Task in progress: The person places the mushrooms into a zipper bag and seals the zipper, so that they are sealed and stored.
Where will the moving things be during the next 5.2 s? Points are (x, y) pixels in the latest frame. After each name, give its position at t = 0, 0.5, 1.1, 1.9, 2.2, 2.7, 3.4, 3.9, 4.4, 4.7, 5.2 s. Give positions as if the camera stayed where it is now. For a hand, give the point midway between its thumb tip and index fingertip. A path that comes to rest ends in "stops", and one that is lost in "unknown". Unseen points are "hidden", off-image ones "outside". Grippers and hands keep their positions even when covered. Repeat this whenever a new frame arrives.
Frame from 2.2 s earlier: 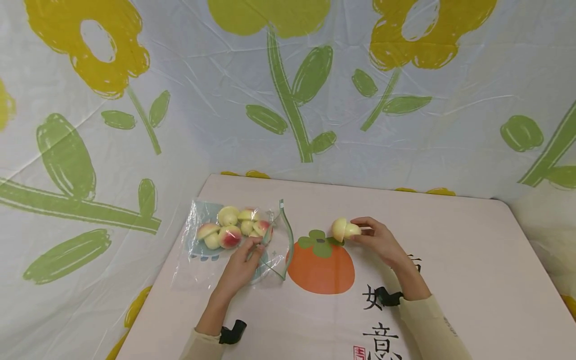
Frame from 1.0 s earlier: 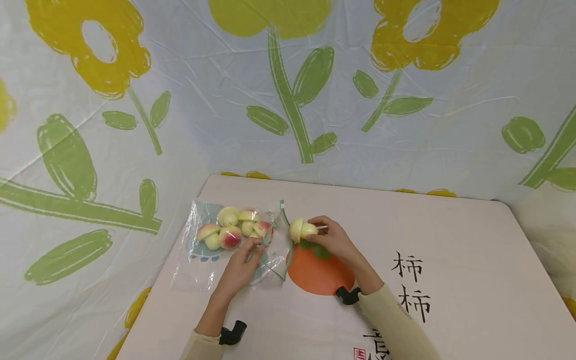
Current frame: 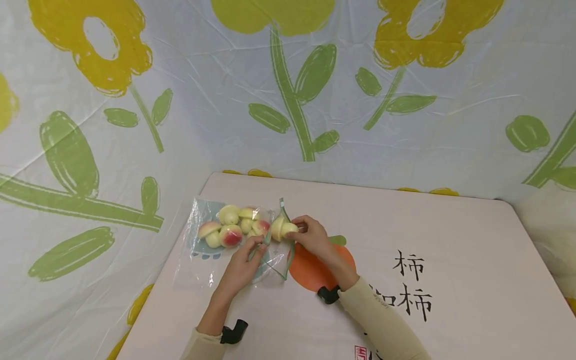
pale yellow toy mushroom: (283, 230) (280, 231) (273, 229) (263, 223) stops
left hand: (267, 246) (266, 246) (267, 245) (268, 246) (267, 247) (270, 247) (274, 248) (281, 252) (290, 252) (293, 252) (296, 255)
right hand: (290, 230) (287, 231) (286, 229) (285, 232) (289, 230) (299, 228) (313, 226) (315, 224) stops

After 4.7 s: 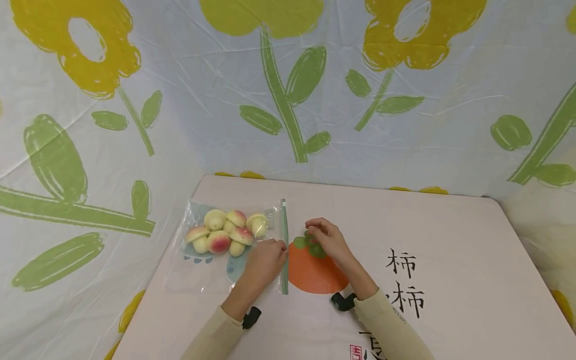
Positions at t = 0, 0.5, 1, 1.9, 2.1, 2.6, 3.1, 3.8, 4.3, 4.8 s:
left hand: (287, 253) (290, 256) (283, 229) (281, 196) (282, 200) stops
right hand: (309, 227) (311, 227) (310, 225) (305, 220) (306, 219) (303, 216) (295, 209) (285, 206) (283, 208) (283, 210)

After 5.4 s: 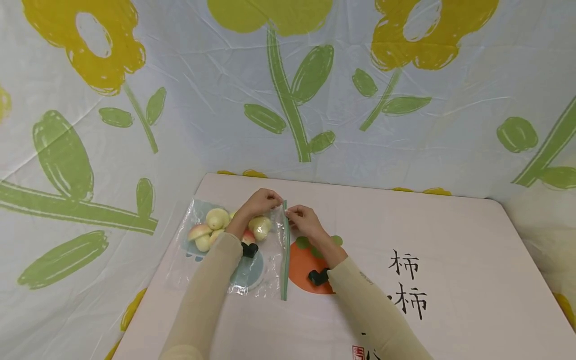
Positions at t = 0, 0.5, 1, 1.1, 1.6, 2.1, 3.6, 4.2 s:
right hand: (287, 214) (287, 217) (287, 219) (287, 220) (287, 222) (287, 225) (288, 234) (288, 240)

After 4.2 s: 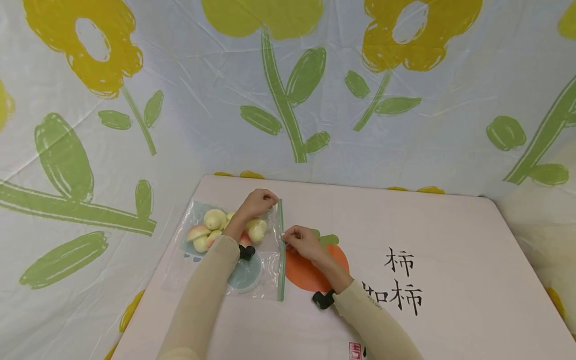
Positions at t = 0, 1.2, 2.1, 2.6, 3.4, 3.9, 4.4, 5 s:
right hand: (285, 239) (285, 251) (285, 260) (285, 265) (286, 281) (287, 291) (287, 297) (287, 299)

